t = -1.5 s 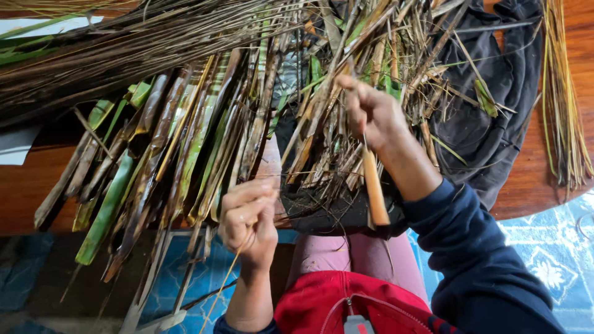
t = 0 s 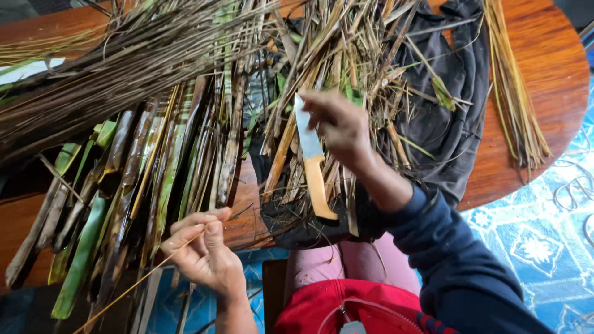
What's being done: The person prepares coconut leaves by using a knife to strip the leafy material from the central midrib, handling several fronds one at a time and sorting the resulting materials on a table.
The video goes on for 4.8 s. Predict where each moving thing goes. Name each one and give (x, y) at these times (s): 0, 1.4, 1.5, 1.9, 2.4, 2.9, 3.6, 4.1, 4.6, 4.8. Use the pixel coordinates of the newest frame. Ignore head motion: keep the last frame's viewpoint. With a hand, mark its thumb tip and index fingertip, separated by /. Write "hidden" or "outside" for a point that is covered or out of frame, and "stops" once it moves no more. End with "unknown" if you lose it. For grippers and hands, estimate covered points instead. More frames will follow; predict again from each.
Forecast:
thin yellow midrib: (190, 241) outside outside (542, 96) hidden hidden hidden hidden hidden hidden
left hand: (211, 224)/(201, 230) (439, 281)/(450, 278) (430, 277)/(419, 283) (409, 291)/(400, 293) (391, 262)/(392, 257) (293, 228)/(275, 203) (175, 180)/(171, 170) (146, 169)/(141, 168) (143, 169)/(140, 170) (139, 173)/(136, 172)
right hand: (319, 114)/(303, 95) (575, 237)/(589, 183) (592, 194)/outside (539, 138)/(541, 116) (414, 261)/(386, 226) (374, 46)/(406, 32) (304, 151)/(300, 127) (303, 157)/(288, 118) (303, 162)/(286, 109) (300, 160)/(293, 104)

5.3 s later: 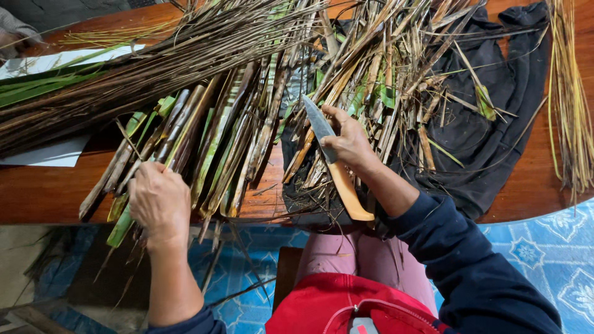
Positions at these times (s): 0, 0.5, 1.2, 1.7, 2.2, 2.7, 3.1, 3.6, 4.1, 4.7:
knife with wooden handle: (334, 160) (334, 163) (335, 167) (337, 166) (343, 165) (345, 163) (346, 164) (346, 160) (342, 159) (344, 180)
green and brown coconut leaf: (193, 121) (187, 132) (193, 145) (292, 112) (321, 105) (329, 108) (330, 113) (330, 113) (334, 89) (297, 86)
dark brown coconut leaf: hidden hidden (177, 148) (271, 120) (285, 115) (296, 112) (308, 93) (229, 110) (238, 129) (238, 129)
left hand: (163, 174)/(161, 172) (159, 199)/(150, 193) (148, 219)/(138, 218) (248, 180)/(249, 177) (281, 204)/(284, 188) (281, 182)/(278, 169) (282, 159)/(280, 143) (219, 157)/(210, 140) (288, 176)/(290, 160) (288, 143)/(287, 131)
right hand: (323, 148)/(323, 109) (324, 138)/(319, 120) (320, 135)/(320, 118) (323, 125)/(319, 114) (326, 127)/(329, 121) (327, 127)/(332, 116) (326, 128)/(335, 118) (332, 121)/(340, 112) (333, 114)/(334, 109) (322, 137)/(309, 116)

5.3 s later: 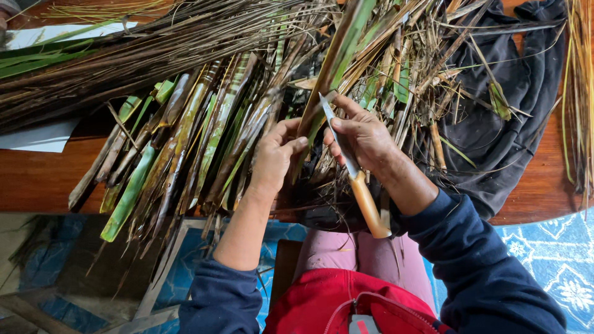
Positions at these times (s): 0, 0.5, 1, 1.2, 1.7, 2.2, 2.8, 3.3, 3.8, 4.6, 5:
knife with wooden handle: (354, 170) (352, 167) (361, 160) (365, 156) (354, 171) (361, 160) (351, 176) (363, 148) (362, 149) (465, 172) (396, 210)
green and brown coconut leaf: (332, 70) (331, 68) (297, 61) (305, 61) (335, 57) (208, 50) (202, 68) (62, 137) (265, 77) (263, 83) (352, 89)
left hand: (310, 137)/(308, 122) (311, 141)/(311, 133) (299, 137)/(296, 130) (290, 139)/(288, 131) (294, 141)/(296, 137) (228, 119)/(220, 113) (262, 107)/(255, 101) (86, 142)/(73, 146) (269, 144)/(271, 141) (252, 152)/(255, 131) (311, 162)/(321, 152)
right hand: (332, 122)/(326, 96) (337, 119)/(334, 90) (351, 106)/(346, 90) (358, 100)/(351, 75) (338, 121)/(328, 113) (347, 105)/(347, 86) (323, 146)/(313, 127) (355, 100)/(361, 90) (358, 88)/(342, 80) (354, 182)/(333, 170) (361, 168)/(347, 142)

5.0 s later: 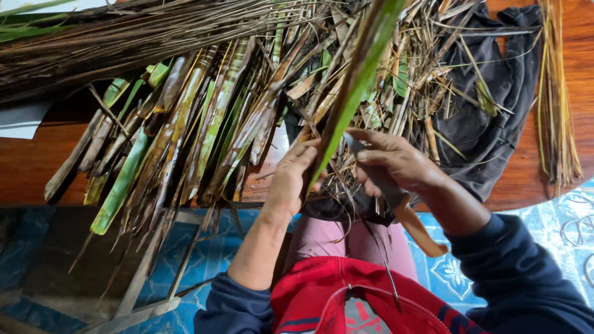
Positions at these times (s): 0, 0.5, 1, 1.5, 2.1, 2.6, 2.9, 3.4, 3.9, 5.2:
knife with wooden handle: (395, 199) (399, 215) (383, 208) (390, 203) (381, 202) (381, 197) (373, 195) (358, 180) (406, 116) (516, 105)
green and brown coconut leaf: (357, 79) (349, 92) (378, 79) (384, 80) (366, 89) (358, 85) (392, 83) (382, 73) (379, 85) (240, 70)
left hand: (314, 151)/(324, 142) (335, 152)/(334, 151) (339, 156)/(343, 162) (339, 167)/(343, 174) (349, 179)/(350, 182) (321, 155)/(330, 154) (317, 154)/(325, 147) (309, 146)/(312, 134) (288, 165)/(292, 152) (199, 142)/(202, 128)
right hand: (363, 158)/(349, 132) (371, 168)/(350, 143) (352, 167)/(335, 144) (362, 175)/(341, 150) (351, 175)/(336, 163) (348, 166)/(333, 146) (344, 161)/(330, 150) (329, 143)/(322, 139) (397, 64)/(402, 62) (534, 60)/(545, 58)

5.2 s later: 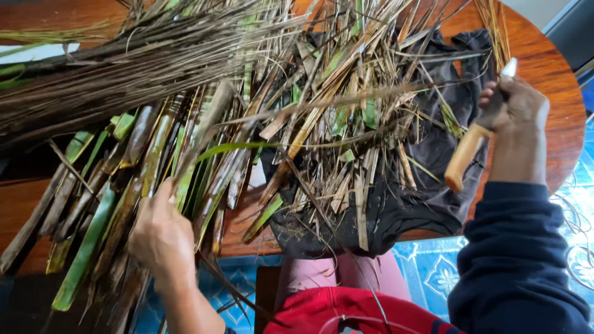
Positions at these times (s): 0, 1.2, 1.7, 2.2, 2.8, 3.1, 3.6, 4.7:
knife with wooden handle: (483, 124) (379, 195) (382, 198) (367, 200) (381, 170) (355, 227) (359, 225) (383, 195)
green and brown coconut leaf: (212, 116) (319, 103) (271, 72) (339, 102) (343, 123) (326, 119) (320, 115) (309, 131)
long green leaf strip: (297, 146) (357, 162) stops
thin brown leaf strip: (348, 100) (340, 86) stops
left hand: (173, 193)/(175, 178) (287, 131)/(284, 128) (255, 108)/(252, 100) (301, 162)/(303, 156) (295, 197)/(297, 180) (301, 187)/(308, 174) (289, 184)/(294, 167) (296, 201)/(297, 189)
right hand: (492, 83)/(501, 80) (356, 153)/(354, 133) (360, 158)/(357, 132) (338, 162)/(332, 131) (360, 126)/(352, 99) (321, 188)/(305, 163) (328, 192)/(312, 163) (362, 156)/(355, 127)

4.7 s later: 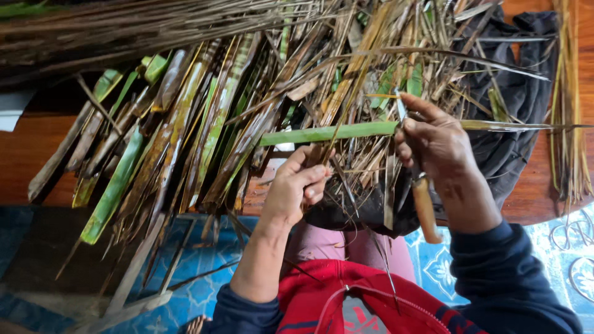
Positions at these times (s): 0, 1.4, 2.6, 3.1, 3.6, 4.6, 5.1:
knife with wooden handle: (417, 172) (366, 205) (363, 204) (384, 151) (366, 204) (424, 109) (480, 92)
green and brown coconut leaf: (351, 93) (352, 82) (349, 77) (338, 113) (348, 83) (329, 133) (271, 116)
left hand: (325, 165)/(328, 153) (307, 173)/(313, 157) (302, 183)/(305, 178) (289, 205)/(294, 197) (311, 158)/(313, 169) (263, 202)/(276, 204) (229, 198)/(237, 189)
right hand: (401, 127)/(398, 96) (328, 158)/(318, 150) (327, 160)/(319, 147) (360, 98)/(360, 97) (324, 160)/(316, 147) (411, 53)/(411, 53) (481, 36)/(484, 14)

